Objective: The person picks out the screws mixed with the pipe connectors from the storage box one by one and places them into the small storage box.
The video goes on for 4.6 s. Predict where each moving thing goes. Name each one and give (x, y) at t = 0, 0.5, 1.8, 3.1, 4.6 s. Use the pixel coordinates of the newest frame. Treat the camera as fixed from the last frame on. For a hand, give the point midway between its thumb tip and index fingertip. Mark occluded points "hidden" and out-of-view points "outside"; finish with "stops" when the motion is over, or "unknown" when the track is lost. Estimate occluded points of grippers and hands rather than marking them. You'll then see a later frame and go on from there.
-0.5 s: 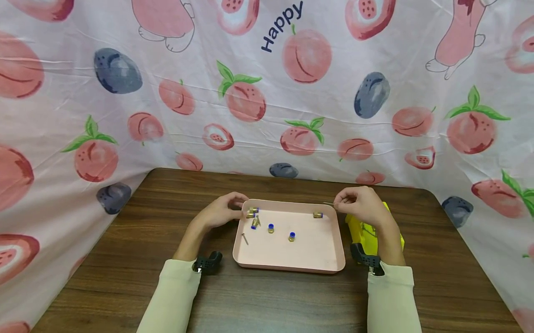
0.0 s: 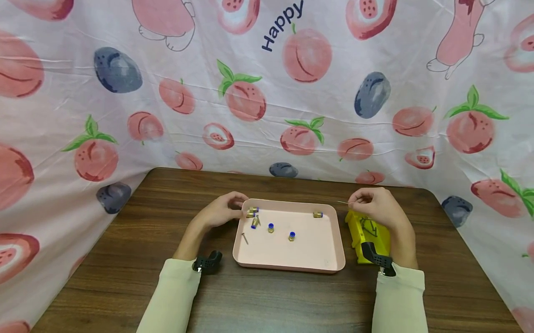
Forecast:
small silver screw: (343, 203) (356, 206) (368, 208) hidden hidden
right hand: (341, 205) (352, 207) (363, 210) (363, 208) (331, 194)

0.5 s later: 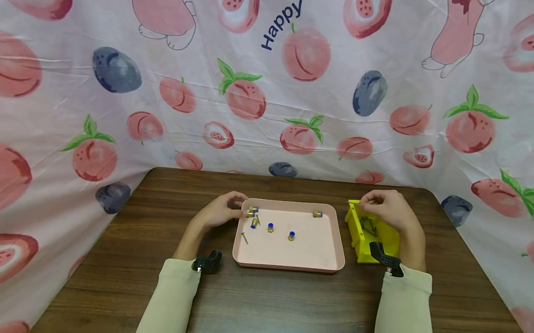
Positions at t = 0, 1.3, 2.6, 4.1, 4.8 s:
small silver screw: (355, 204) (367, 207) hidden hidden hidden
right hand: (352, 205) (362, 208) (362, 207) (330, 192) (313, 194)

